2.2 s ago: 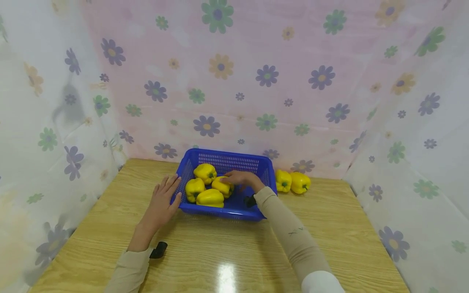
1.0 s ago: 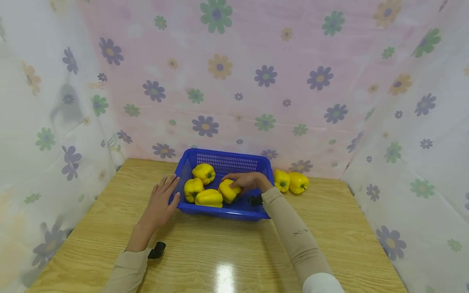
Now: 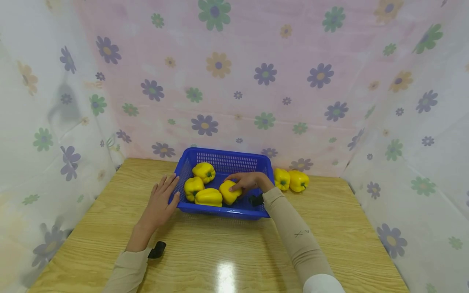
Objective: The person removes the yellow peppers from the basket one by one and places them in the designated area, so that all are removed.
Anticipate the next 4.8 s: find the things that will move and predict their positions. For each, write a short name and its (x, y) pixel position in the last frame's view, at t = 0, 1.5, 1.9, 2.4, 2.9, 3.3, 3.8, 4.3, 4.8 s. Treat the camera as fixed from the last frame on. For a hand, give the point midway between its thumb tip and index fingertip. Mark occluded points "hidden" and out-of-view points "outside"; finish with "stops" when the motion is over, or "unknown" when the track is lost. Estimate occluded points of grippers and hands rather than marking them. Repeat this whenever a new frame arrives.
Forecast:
yellow bell pepper: (230, 192) (235, 185) (238, 181) (239, 183) (246, 185) (252, 188) (269, 193) (287, 194) (301, 202)
right hand: (230, 188) (237, 180) (241, 175) (243, 177) (254, 178) (262, 181) (278, 186) (297, 187) (312, 198)

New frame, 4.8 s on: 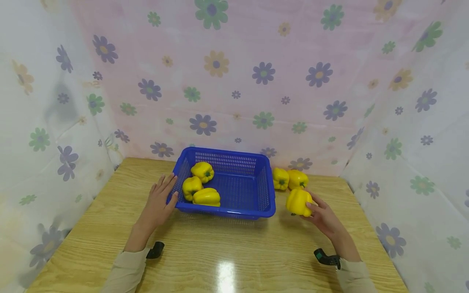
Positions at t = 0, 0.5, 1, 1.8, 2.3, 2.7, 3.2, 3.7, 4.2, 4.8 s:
yellow bell pepper: (300, 202) (311, 210) (319, 204) (322, 185) (319, 184) (317, 182) stops
right hand: (311, 197) (321, 204) (329, 197) (330, 180) (327, 177) stops

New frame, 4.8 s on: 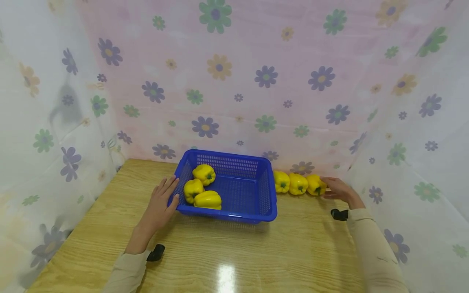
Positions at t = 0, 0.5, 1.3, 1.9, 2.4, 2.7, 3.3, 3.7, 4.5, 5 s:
yellow bell pepper: (207, 200) (207, 200) (207, 200) (207, 200) (207, 200) (207, 200) (208, 201) (214, 200) (220, 201) (224, 202)
right hand: (327, 178) (328, 171) (287, 180) (249, 186) (229, 190) (220, 188) (210, 194) (218, 194) (219, 198) (223, 200)

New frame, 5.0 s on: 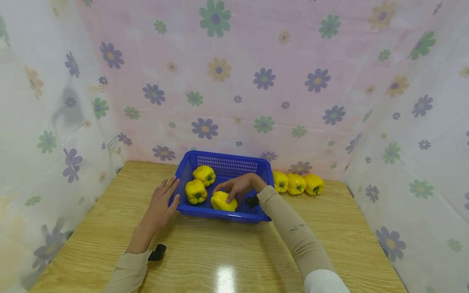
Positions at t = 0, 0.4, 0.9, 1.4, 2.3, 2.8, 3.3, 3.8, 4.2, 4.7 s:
yellow bell pepper: (224, 202) (223, 200) (221, 199) (221, 197) (223, 192) (226, 186) (232, 187) (245, 192) (257, 193) (277, 199)
right hand: (223, 200) (221, 197) (220, 196) (220, 192) (225, 184) (229, 178) (237, 178) (253, 183) (267, 185) (290, 192)

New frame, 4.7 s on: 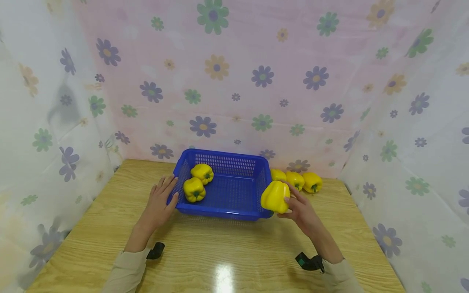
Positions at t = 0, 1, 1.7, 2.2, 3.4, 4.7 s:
yellow bell pepper: (276, 197) (292, 202) (284, 200) (283, 199) stops
right hand: (288, 190) (304, 195) (293, 193) (291, 192) (292, 194) (273, 183)

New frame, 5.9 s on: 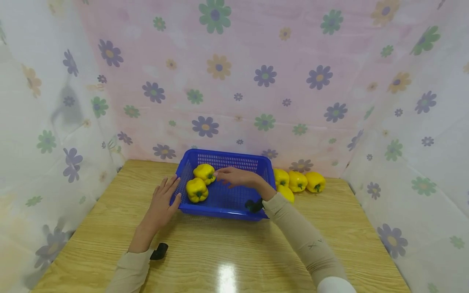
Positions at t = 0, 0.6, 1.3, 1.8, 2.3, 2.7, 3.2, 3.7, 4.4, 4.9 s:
yellow bell pepper: (197, 190) (197, 190) (194, 193) (194, 194) (200, 195) (206, 197) (208, 195) (211, 194) (215, 195) (219, 195)
right hand: (218, 175) (206, 180) (199, 185) (197, 188) (201, 191) (206, 192) (206, 192) (209, 190) (214, 188) (219, 188)

